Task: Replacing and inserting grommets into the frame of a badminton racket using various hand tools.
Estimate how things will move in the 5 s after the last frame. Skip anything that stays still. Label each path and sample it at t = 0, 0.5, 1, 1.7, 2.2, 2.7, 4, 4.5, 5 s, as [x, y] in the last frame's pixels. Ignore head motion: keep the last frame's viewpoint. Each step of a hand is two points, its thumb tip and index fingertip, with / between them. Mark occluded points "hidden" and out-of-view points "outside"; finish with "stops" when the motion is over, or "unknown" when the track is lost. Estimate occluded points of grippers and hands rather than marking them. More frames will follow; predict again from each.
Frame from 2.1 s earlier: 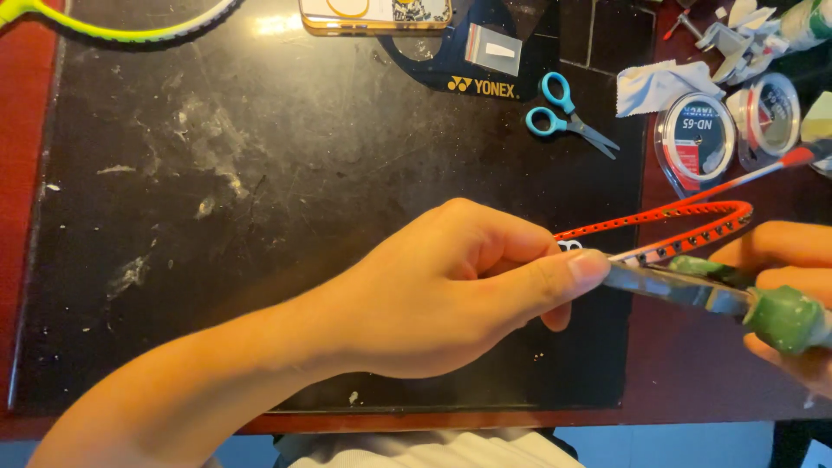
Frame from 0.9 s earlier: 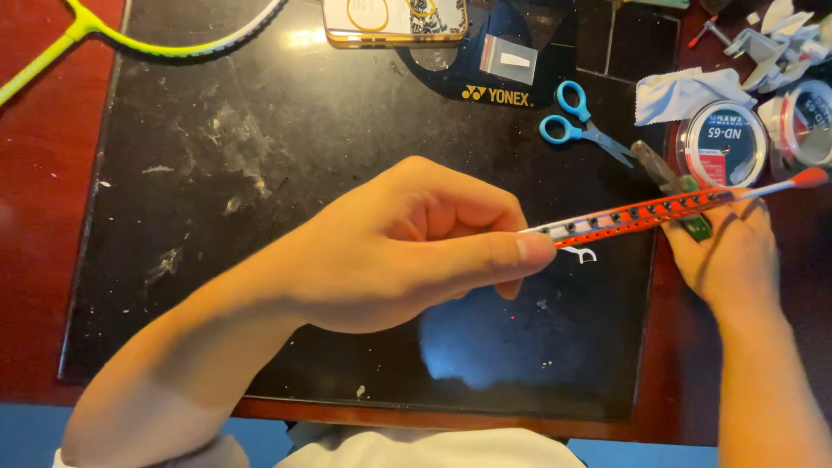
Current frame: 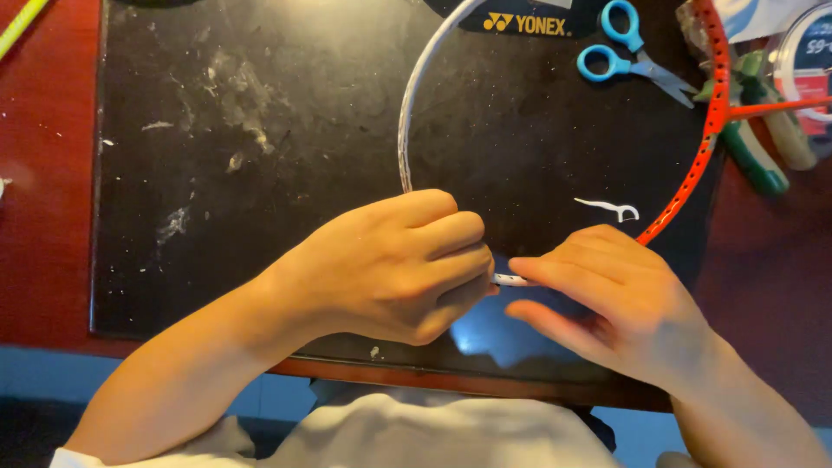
red and white badminton racket: [689, 185] [672, 176] [667, 181] [664, 173] [644, 200] [648, 217] [753, 421] [643, 368] [602, 393]
small black grommet: hidden hidden hidden hidden hidden hidden [760, 292] [662, 285] [565, 279]
left hand: [482, 286]/[451, 280] [469, 268]/[469, 248] [472, 268]/[468, 251] [484, 281]/[479, 264] [477, 302]/[462, 296] [471, 296]/[484, 275] outside outside outside
right hand: [527, 308]/[537, 258] [507, 278]/[515, 255] [504, 287]/[513, 261] [524, 273]/[530, 241] unknown

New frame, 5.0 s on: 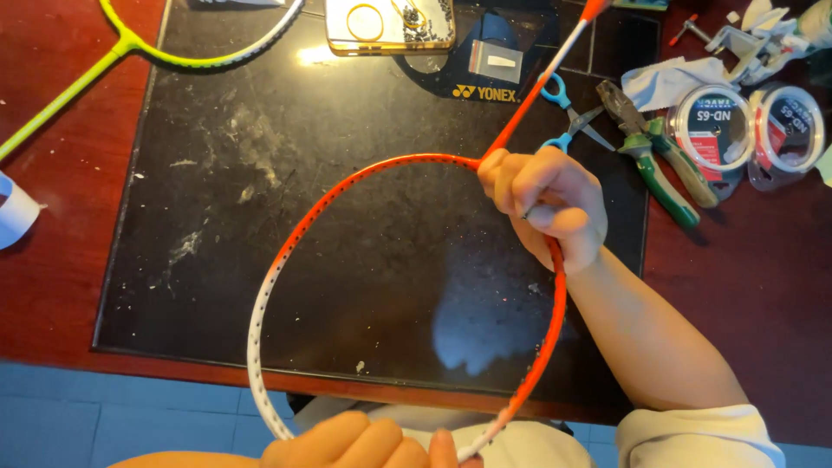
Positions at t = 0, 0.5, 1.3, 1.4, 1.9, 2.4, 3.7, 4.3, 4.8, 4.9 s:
red and white badminton racket: [560, 286] [577, 158] [580, 125] [579, 127] [574, 128] [570, 128] [576, 122] stops
small black grommet: [526, 214] [593, 118] [521, 217] [520, 218] [512, 220] [506, 221] [515, 226] [522, 226] hidden hidden
left hand: [443, 428]/[407, 452] [495, 269]/[489, 267] [498, 220]/[492, 211] [499, 220]/[493, 210] [502, 217]/[485, 218] [497, 221]/[478, 222] [503, 220]/[503, 197] [507, 218]/[507, 194] stops
right hand: [539, 217]/[531, 208] [594, 126]/[595, 125] [526, 221]/[535, 212] [524, 221]/[533, 213] [517, 222]/[528, 217] [512, 222]/[522, 215] [520, 225]/[529, 219] [529, 231]/[539, 218] [523, 231]/[536, 220] [523, 230]/[537, 220]

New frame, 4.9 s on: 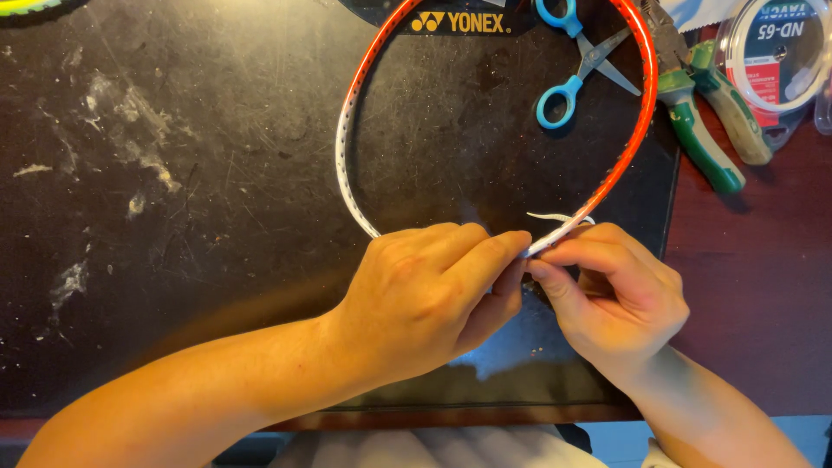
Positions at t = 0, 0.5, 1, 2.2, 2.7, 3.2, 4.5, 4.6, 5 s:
red and white badminton racket: [642, 126] [642, 128] [630, 125] [616, 129] [624, 138] [627, 138] [627, 142] [624, 141] [621, 136]
small black grommet: hidden hidden hidden [522, 301] [536, 267] [533, 254] [532, 261] [531, 261] hidden
left hand: [514, 273]/[520, 239] [517, 271]/[523, 239] [523, 282]/[534, 251] [496, 237]/[490, 225] [506, 266]/[503, 246] [508, 277]/[508, 265] [516, 270]/[499, 268] [515, 271]/[501, 267] [515, 272]/[503, 259]
right hand: [533, 262]/[554, 249] [541, 257]/[560, 248] [525, 274]/[548, 260] [534, 318]/[534, 302] [550, 267]/[556, 254] [545, 268]/[545, 256] [536, 267]/[551, 251] [536, 265]/[551, 251] [541, 267]/[541, 254]

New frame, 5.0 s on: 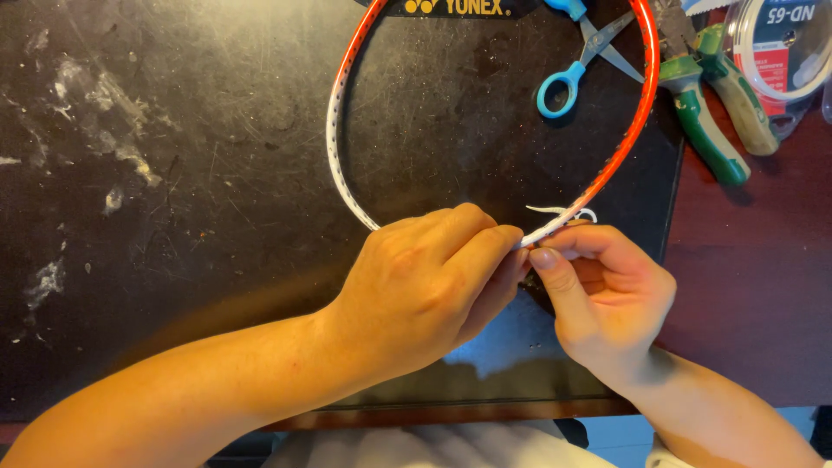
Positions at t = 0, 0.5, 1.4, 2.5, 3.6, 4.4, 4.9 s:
red and white badminton racket: [641, 117] [641, 116] [635, 117] [635, 118] [626, 119] [645, 79] [580, 223]
left hand: [521, 264]/[508, 250] [519, 261]/[518, 237] [518, 253]/[495, 263] [517, 269]/[488, 266] [506, 270]/[468, 279] [513, 269]/[483, 275] [507, 274]/[483, 277]
right hand: [545, 257]/[546, 244] [545, 264]/[538, 249] [544, 264]/[531, 247] [566, 260]/[586, 247] [506, 274]/[526, 243] [545, 146]/[564, 132] unknown

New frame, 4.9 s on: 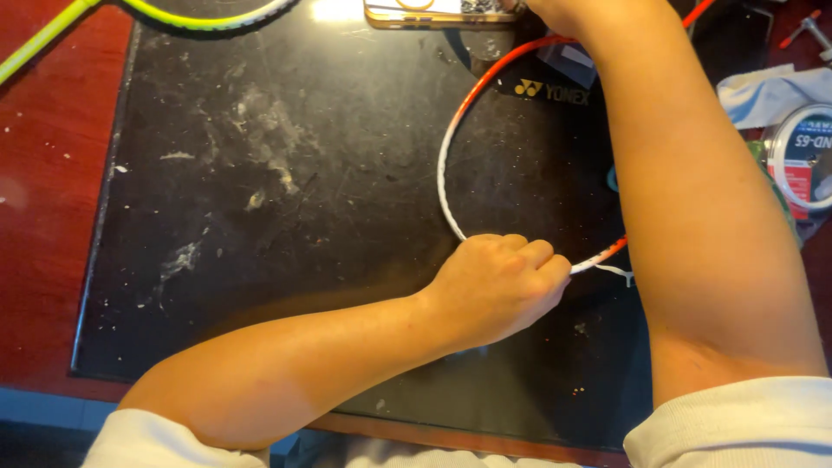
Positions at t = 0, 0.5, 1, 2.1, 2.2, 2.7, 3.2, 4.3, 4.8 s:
red and white badminton racket: [618, 246] [662, 198] [684, 182] [681, 186] [681, 186] [682, 186] [680, 187] [670, 185] [665, 185]
left hand: [555, 285]/[537, 284] [542, 274]/[527, 274] [563, 272]/[558, 259] [558, 281]/[567, 259] [559, 282]/[568, 259] [568, 294]/[571, 261] [570, 292]/[568, 263] [558, 279]/[561, 263] [559, 280]/[551, 270]

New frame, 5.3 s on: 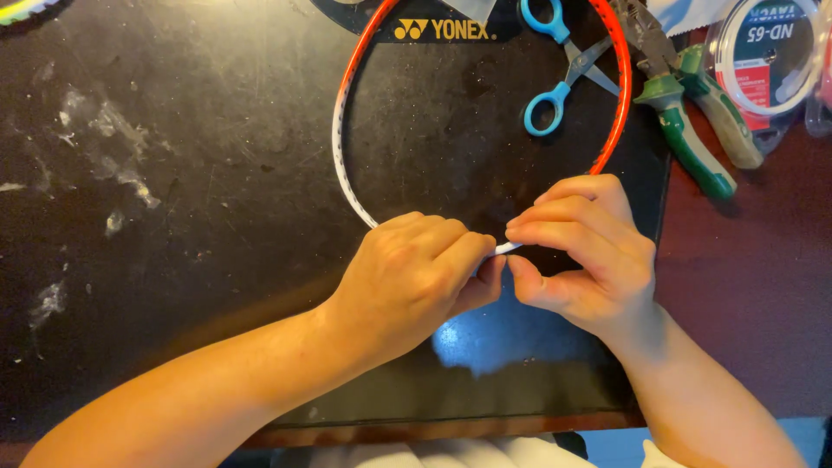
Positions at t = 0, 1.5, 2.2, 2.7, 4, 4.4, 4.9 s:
red and white badminton racket: [619, 120] [612, 121] [608, 121] [607, 122] stops
left hand: [495, 265]/[470, 268] [492, 271]/[465, 274] [504, 276]/[463, 275] [486, 270]/[465, 273] [499, 273]/[462, 273] [491, 274]/[457, 277] [490, 276]/[451, 280]
right hand: [509, 250]/[522, 226] [497, 273]/[523, 240] [490, 280]/[519, 245] [496, 286]/[522, 245] [489, 284]/[514, 247] [492, 286]/[516, 248] [491, 271]/[516, 250]

